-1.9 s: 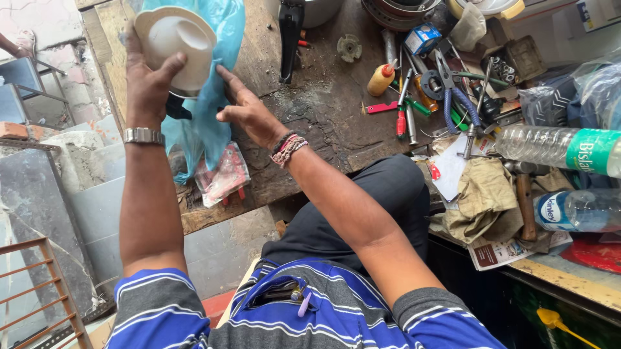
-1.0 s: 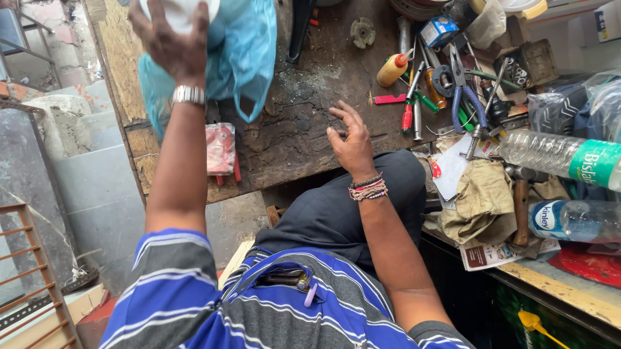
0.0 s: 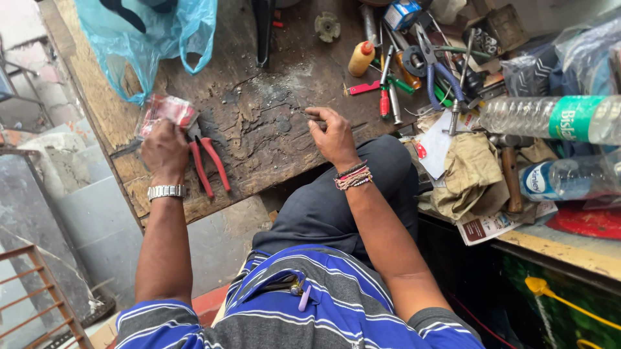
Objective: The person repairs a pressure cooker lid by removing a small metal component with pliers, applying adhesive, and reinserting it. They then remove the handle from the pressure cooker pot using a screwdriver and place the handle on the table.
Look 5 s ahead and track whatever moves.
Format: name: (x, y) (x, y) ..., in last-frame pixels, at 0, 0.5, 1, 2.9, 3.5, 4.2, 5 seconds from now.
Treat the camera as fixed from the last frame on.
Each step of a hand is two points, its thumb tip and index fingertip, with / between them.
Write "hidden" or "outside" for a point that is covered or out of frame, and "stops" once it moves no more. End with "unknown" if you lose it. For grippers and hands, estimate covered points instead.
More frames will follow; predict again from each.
red and white plastic packet: (167, 114) (423, 216) hidden hidden hidden hidden hidden
red-handled pliers: (202, 150) (202, 150) (201, 147) (264, 131) stops
black pressure cooker lid: hidden hidden hidden (307, 7) (308, 54) (307, 75) (299, 46)
small metal safety valve nut: hidden hidden hidden hidden (310, 30) (310, 61) (298, 32)
left hand: (179, 122)/(175, 123) (322, 187)/(326, 167) (213, 143)/(194, 143) outside (303, 125)/(302, 127) (308, 143)/(299, 139) (302, 95)/(310, 104)
right hand: (309, 121)/(307, 108) (427, 224)/(428, 210) (403, 199)/(391, 194) (336, 96)/(334, 89) (359, 87)/(361, 76) (349, 93)/(368, 69) (350, 91)/(355, 76)

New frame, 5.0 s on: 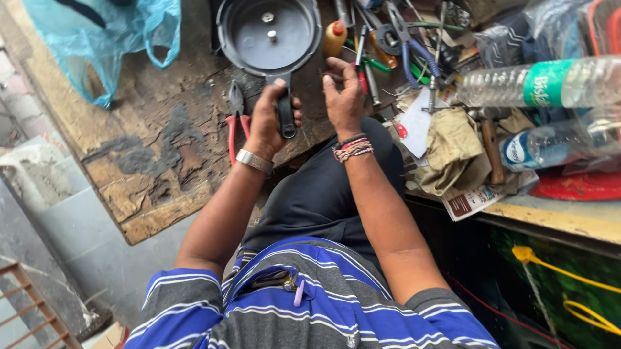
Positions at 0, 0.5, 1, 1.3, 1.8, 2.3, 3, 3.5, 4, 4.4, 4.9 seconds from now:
black pressure cooker lid: (270, 32) (258, 40) (256, 39) (263, 28) (258, 32) (257, 32) (258, 31) (260, 32) (264, 32) stops
black-handled screwdriver: hidden hidden hidden hidden hidden hidden hidden (477, 68) (342, 132) (333, 134) (332, 136)
small metal safety valve nut: (268, 17) (253, 31) (251, 31) (259, 21) stops
left hand: (278, 83)/(288, 92) (280, 72)/(296, 75) (279, 68)/(296, 70) (276, 54)/(291, 62) (273, 60)/(289, 64) (273, 64)/(289, 68) (274, 64)/(291, 67) (278, 57)/(300, 58) (288, 57)/(305, 59) (293, 61)/(307, 64) (292, 64)/(308, 67)
right hand: (327, 76)/(331, 60) (366, 88)/(373, 74) (354, 95)/(363, 85) (324, 117)/(331, 114) (382, 68)/(388, 56) (380, 71)/(392, 58) (444, 63)/(451, 40) (484, 84)/(490, 62) (352, 158)/(361, 137) (338, 157)/(347, 137) (335, 157)/(344, 139)

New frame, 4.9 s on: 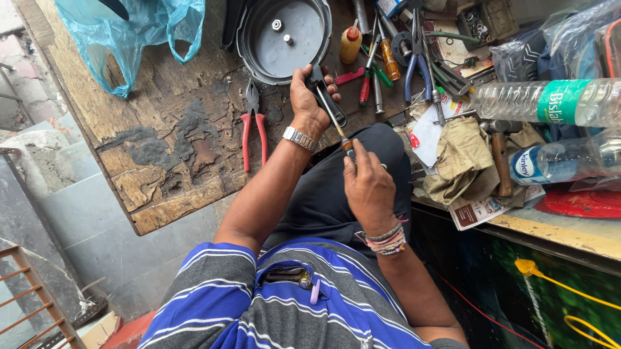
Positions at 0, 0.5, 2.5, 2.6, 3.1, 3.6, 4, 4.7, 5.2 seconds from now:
black pressure cooker lid: (284, 36) (286, 37) (276, 48) (275, 47) (276, 46) (277, 46) (278, 46) (307, 67) (293, 79)
black-handled screwdriver: (344, 140) (330, 147) (425, 56) stops
small hinged metal tin: (486, 22) (486, 22) hidden (469, 17) (472, 29) hidden hidden (477, 30) (477, 30)
small metal safety valve nut: (278, 25) (281, 23) (279, 31) (279, 31) (279, 30) (279, 29) (281, 28) (311, 47) (295, 61)
left hand: (308, 66)/(323, 70) (305, 70)/(321, 81) (292, 107)/(285, 109) (291, 108)/(285, 109) (291, 107)/(285, 108) (292, 106)/(285, 107) (295, 105)/(287, 104) (307, 134)/(288, 123) (294, 130)/(289, 128)
right hand: (346, 160)/(356, 143) (333, 163)/(334, 149) unknown

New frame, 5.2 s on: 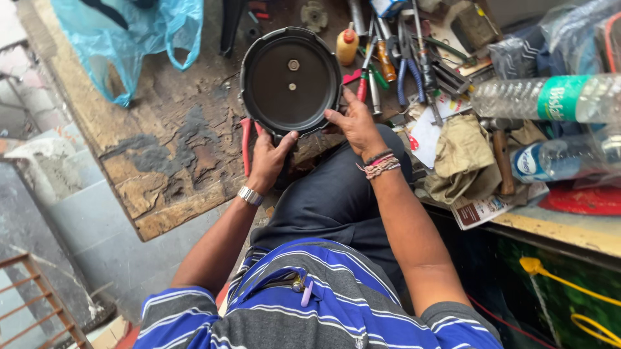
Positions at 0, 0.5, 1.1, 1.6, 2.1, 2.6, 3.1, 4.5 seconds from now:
red-handled pliers: (247, 131) (247, 131) (247, 131) (267, 135) (280, 129) (333, 135) (326, 112) (347, 123)
black pressure cooker lid: (291, 82) (287, 81) (224, 57) (240, 69) (255, 60) (256, 56) (299, 83) (279, 88)
small metal safety valve nut: (293, 65) (292, 64) (225, 34) (240, 53) (260, 37) (261, 35) (310, 66) (288, 73)
left hand: (294, 133)/(289, 131) (282, 132)/(277, 130) (238, 108)/(234, 110) (250, 118)/(248, 120) (253, 115)/(249, 105) (251, 109)/(246, 105) (273, 128)/(266, 119) (263, 129)/(259, 124)
right hand: (325, 111)/(329, 82) (320, 116)/(325, 92) (318, 117)/(320, 110) (265, 155)/(280, 129) (295, 136)/(305, 128) (332, 163)/(333, 153) (344, 141)/(334, 130) (354, 144)/(352, 137)

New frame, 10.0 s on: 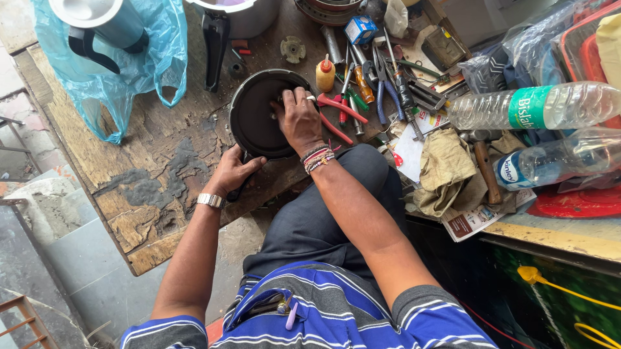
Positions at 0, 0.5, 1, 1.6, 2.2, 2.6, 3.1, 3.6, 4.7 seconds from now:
black pressure cooker lid: (273, 113) (274, 114) (273, 113) (273, 112) (236, 99) (251, 104) (233, 96) (233, 96) (270, 108)
left hand: (264, 160)/(260, 150) (265, 161)/(260, 149) (265, 160)/(261, 147) (265, 159)/(260, 150) (241, 149)/(239, 144) (249, 152)/(246, 145) (236, 146)/(238, 142) (237, 145)/(238, 142) (255, 164)/(246, 149)
right hand: (278, 106)/(285, 92) (281, 108)/(282, 95) (287, 107)/(286, 94) (286, 102)/(284, 97) (303, 97)/(307, 92) (303, 106)/(303, 101) (295, 144)/(292, 136) (298, 129)/(294, 123) (337, 90)/(341, 79)

